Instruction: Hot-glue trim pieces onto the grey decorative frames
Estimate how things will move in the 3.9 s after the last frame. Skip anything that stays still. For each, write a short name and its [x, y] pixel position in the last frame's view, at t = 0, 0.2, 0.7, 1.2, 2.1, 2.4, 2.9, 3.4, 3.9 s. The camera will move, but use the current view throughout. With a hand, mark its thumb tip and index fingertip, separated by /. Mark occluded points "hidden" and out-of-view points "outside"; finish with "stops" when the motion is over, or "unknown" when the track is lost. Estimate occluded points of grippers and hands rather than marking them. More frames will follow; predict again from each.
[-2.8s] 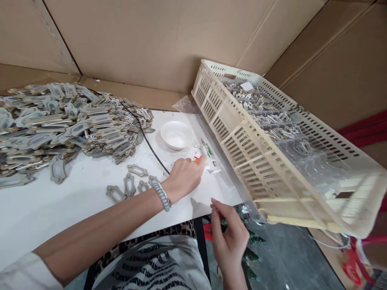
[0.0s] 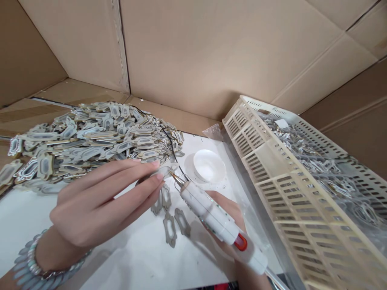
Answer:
white hot glue gun: [216, 221] [216, 220] [213, 219] [214, 219] [244, 201] [240, 191] [241, 189] [251, 192] [218, 222]
grey decorative frame: [156, 175] [156, 175] [156, 174] [155, 173] [175, 193] [194, 209] [201, 224] [180, 200] [155, 173]
left hand: [146, 190]/[159, 188] [147, 191]/[160, 190] [147, 195]/[163, 191] [144, 209]/[165, 192] [173, 200]/[173, 194] [191, 219]/[173, 207] [196, 197]/[202, 214] unknown
right hand: [199, 213]/[190, 207] [198, 215]/[190, 207] [201, 211]/[193, 206] [203, 211]/[193, 207] [205, 201]/[206, 202] [207, 217]/[200, 205] [217, 227]/[204, 207] [224, 210]/[211, 197] [194, 222]/[195, 222]

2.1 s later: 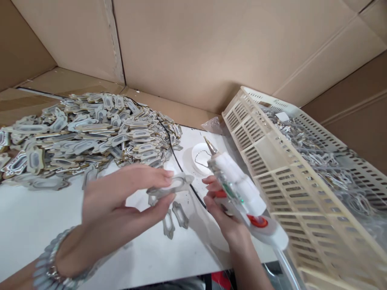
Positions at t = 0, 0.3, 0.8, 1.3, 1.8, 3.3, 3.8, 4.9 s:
white hot glue gun: [242, 193] [238, 184] [240, 182] [251, 185] [215, 215] [212, 213] [214, 210] [233, 185]
grey decorative frame: [170, 186] [189, 202] [196, 217] [172, 192] [145, 164] [148, 173] [146, 171] hidden
left hand: [169, 193]/[169, 188] [188, 213]/[169, 200] [193, 191]/[200, 207] unknown
right hand: [203, 194]/[204, 195] [204, 211]/[197, 199] [214, 220]/[202, 200] [222, 203]/[208, 190] [191, 215]/[193, 215] [193, 210]/[201, 217] [193, 208]/[198, 213] [208, 188]/[213, 205]

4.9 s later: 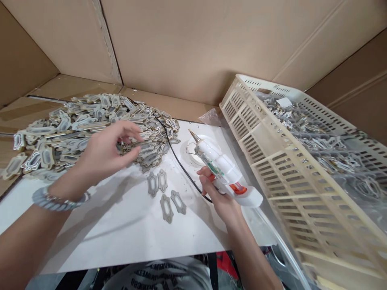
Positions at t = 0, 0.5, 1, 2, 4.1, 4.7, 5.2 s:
white hot glue gun: [223, 171] [222, 170] [219, 171] [179, 198] [222, 173] [201, 199] [187, 206]
grey decorative frame: [152, 184] [153, 185] [152, 187] [129, 169] [178, 214] [124, 177] [130, 179]
left hand: [142, 147]/[141, 135] [145, 185]/[155, 176] [146, 188]/[149, 184] [132, 175]/[132, 176] [176, 202]/[188, 196] [136, 179]/[115, 183] [134, 184]/[130, 182]
right hand: [198, 174]/[205, 190] [198, 173]/[202, 182] [197, 174]/[203, 187] [182, 192]/[176, 197] [202, 204]/[190, 193] [182, 203]/[183, 202] [180, 205]/[176, 207]

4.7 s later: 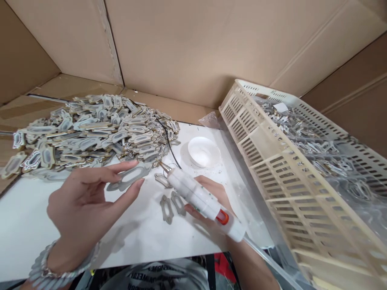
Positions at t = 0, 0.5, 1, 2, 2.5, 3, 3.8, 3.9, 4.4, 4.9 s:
white hot glue gun: [201, 200] [188, 206] [189, 207] [190, 206] [194, 200] [214, 179] [217, 175] [218, 174] [219, 172] [192, 193]
grey decorative frame: [129, 176] [133, 178] [134, 178] [134, 177] [135, 177] [102, 113] hidden hidden hidden hidden
grey decorative frame: [163, 180] [163, 180] [163, 180] [163, 180] [163, 180] [163, 180] [163, 180] [163, 180] [162, 174] [145, 159]
left hand: [139, 179]/[119, 183] [135, 184]/[133, 182] [136, 182]/[133, 185] [136, 180]/[132, 185] [131, 182]/[129, 189] [114, 111]/[90, 96] [144, 143]/[145, 137] [150, 171]/[158, 166] [157, 174]/[165, 173] [144, 165]/[148, 165]
right hand: [183, 203]/[184, 203] [181, 205]/[177, 207] [182, 206]/[179, 209] [183, 201]/[182, 208] [186, 199]/[188, 208] [193, 182]/[208, 195] [197, 178]/[209, 191] [197, 178]/[208, 190] [198, 177]/[206, 187] [189, 193]/[187, 198]

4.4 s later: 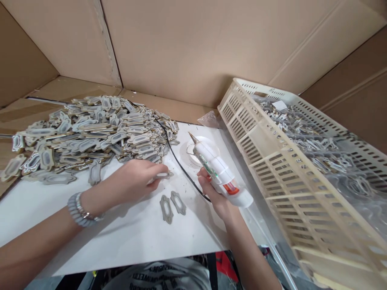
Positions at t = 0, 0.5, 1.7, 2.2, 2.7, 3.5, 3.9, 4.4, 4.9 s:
white hot glue gun: [218, 171] [191, 193] [192, 189] [203, 180] [213, 179] [212, 181] [194, 193] stops
grey decorative frame: [161, 174] [143, 159] [138, 157] [172, 192] [178, 204] [149, 162] [141, 161] stops
left hand: [156, 174]/[164, 173] [143, 165]/[147, 165] [143, 166]/[144, 167] [170, 199]/[162, 186] [175, 192]/[188, 196] [157, 168]/[150, 157] [149, 166]/[142, 159] [150, 168]/[139, 160] [149, 167]/[138, 160]
right hand: [197, 176]/[206, 186] [189, 192]/[186, 197] [190, 190]/[187, 194] [177, 196]/[179, 185] [190, 207]/[176, 199] [185, 192]/[188, 192] [181, 197]/[185, 201] [183, 197]/[185, 201] [183, 196]/[188, 202]

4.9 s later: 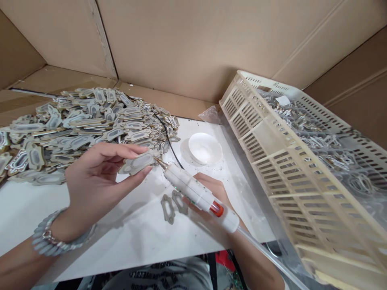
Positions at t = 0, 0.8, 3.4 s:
white hot glue gun: [197, 193] [198, 194] [216, 168]
left hand: [149, 167]/[137, 160] [147, 165]/[146, 166] unknown
right hand: [186, 197]/[191, 203] [186, 196]/[190, 203] [198, 174]/[208, 186]

